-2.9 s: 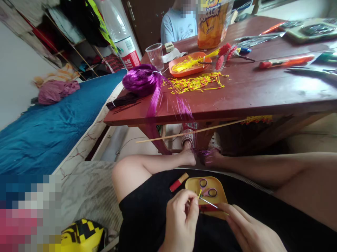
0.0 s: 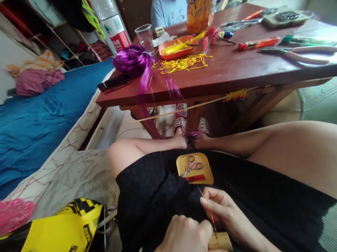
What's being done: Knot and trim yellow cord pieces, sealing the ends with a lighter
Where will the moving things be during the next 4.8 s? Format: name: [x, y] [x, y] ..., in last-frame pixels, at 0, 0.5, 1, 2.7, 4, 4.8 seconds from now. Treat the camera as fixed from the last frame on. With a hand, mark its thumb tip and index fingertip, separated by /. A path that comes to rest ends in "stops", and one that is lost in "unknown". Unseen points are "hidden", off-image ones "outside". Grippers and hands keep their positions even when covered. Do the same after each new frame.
red thread spool with tan core: [217, 241] [226, 240] [210, 219] [167, 154] stops
small pink scissors: [191, 167] [191, 167] [191, 167] [191, 167] [189, 167] [214, 177]
yellow cord piece: [211, 213] [213, 207] [214, 196] [294, 160] [176, 171] [181, 170]
left hand: outside/[203, 237] outside/[209, 238] [230, 234]/[207, 228] [170, 151]/[170, 151] [170, 160]/[167, 167] [180, 164]/[179, 169]
right hand: [199, 197]/[210, 209] [201, 188]/[208, 199] [210, 184]/[215, 196] [289, 145]/[292, 162] [197, 172]/[191, 174] [218, 183]/[223, 185]

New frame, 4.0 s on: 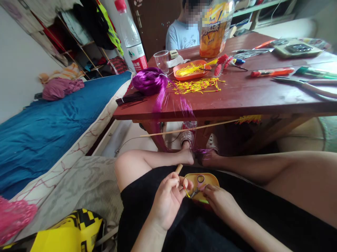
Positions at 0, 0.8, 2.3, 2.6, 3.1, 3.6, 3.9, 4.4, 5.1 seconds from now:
small pink scissors: [198, 186] [226, 203] [207, 200] [207, 198] [207, 198] [233, 188] [206, 189] stops
red and green lighter: [203, 202] [203, 202] [203, 202] [203, 202] [203, 202] [203, 202] [203, 202] [195, 202] [199, 199]
yellow cord piece: [187, 193] [191, 191] [197, 192] [196, 192] [196, 192] [175, 186] [177, 191] [180, 193] [192, 196]
left hand: [181, 179]/[178, 187] [190, 184]/[189, 190] [194, 189]/[192, 194] [193, 188]/[192, 193] [191, 183]/[195, 184] [177, 179]/[174, 185] [177, 183]/[175, 190] [181, 186]/[179, 190] [192, 195]/[189, 199]
right hand: [206, 193]/[199, 194] [233, 212]/[238, 215] [207, 206]/[206, 219] [209, 207]/[209, 220] [204, 202]/[209, 213] [239, 204]/[244, 202] [218, 190]/[213, 185] [202, 205]/[199, 204] [200, 185]/[202, 209]

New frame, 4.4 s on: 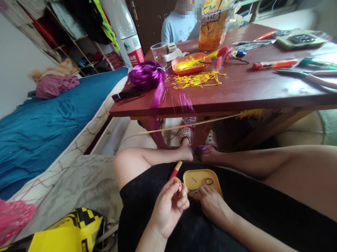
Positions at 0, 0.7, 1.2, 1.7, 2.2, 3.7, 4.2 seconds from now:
red and green lighter: [196, 198] [201, 196] [201, 194] [201, 193] [200, 194] hidden [205, 200]
yellow cord piece: [181, 190] [193, 192] [195, 190] [195, 191] [195, 191] [197, 186] [199, 183]
left hand: [181, 182]/[179, 187] [193, 191]/[190, 195] [194, 191]/[192, 196] [194, 191]/[192, 196] [194, 191]/[191, 195] [186, 192]/[186, 194] [189, 192]/[191, 201]
right hand: [202, 200]/[199, 199] [201, 182]/[203, 204] [200, 183]/[200, 202] [198, 183]/[201, 202] [198, 182]/[201, 201] [209, 199]/[198, 195] [200, 178]/[202, 190]

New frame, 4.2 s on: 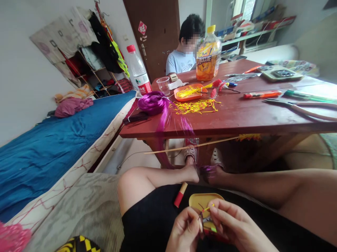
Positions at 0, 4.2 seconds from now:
right hand: [206, 204]/[210, 219] [169, 150]/[164, 136]

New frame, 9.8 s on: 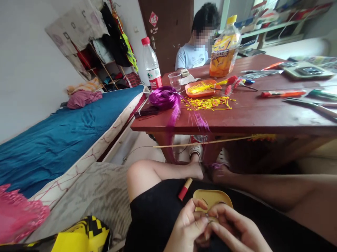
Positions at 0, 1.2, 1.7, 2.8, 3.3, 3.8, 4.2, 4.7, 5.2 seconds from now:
left hand: [208, 216]/[205, 210] [202, 212]/[204, 226] [204, 212]/[206, 226] [203, 213]/[204, 229] [202, 213]/[202, 230] stops

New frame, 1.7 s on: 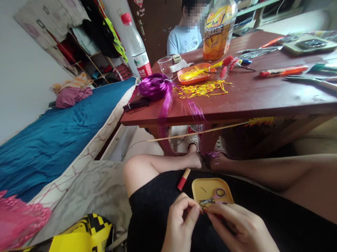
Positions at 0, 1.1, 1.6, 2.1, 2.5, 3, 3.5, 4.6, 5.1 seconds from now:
left hand: [201, 204]/[204, 217] [200, 205]/[202, 219] [199, 204]/[200, 220] [200, 205]/[199, 221] [200, 203]/[200, 219] [199, 203]/[200, 219] [200, 204]/[199, 220] [197, 200]/[199, 221] [194, 203]/[198, 200]
right hand: [210, 215]/[205, 215] [207, 213]/[207, 221] [205, 212]/[206, 222] [203, 209]/[206, 220] [203, 210]/[206, 221] [202, 208]/[206, 220] [202, 210]/[204, 222] [209, 209]/[207, 211] [205, 208]/[206, 212]

